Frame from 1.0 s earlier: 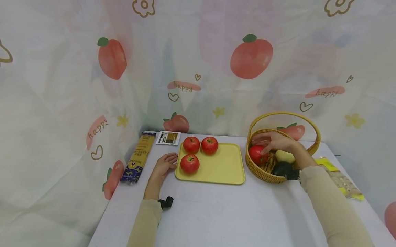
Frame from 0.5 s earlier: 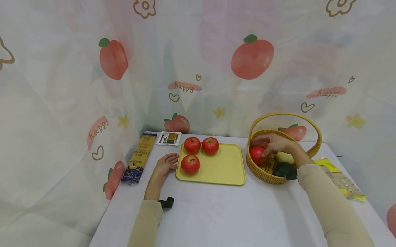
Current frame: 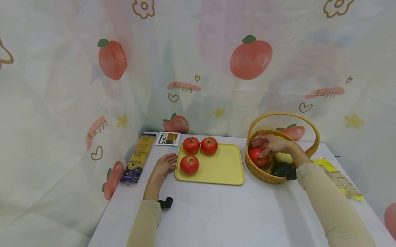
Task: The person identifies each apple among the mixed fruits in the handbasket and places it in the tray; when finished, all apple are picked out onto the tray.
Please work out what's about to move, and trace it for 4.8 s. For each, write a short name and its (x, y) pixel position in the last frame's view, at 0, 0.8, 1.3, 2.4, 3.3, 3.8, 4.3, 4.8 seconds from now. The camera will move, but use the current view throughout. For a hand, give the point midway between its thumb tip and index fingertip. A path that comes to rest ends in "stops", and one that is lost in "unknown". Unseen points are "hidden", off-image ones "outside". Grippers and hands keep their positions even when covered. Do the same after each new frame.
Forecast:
red apple: (258, 157) (258, 155) (259, 148) (254, 148) (232, 151) (223, 154) (213, 157) (209, 159)
right hand: (261, 148) (265, 143) (269, 138) (266, 139) (244, 142) (235, 144) (225, 148) (220, 151)

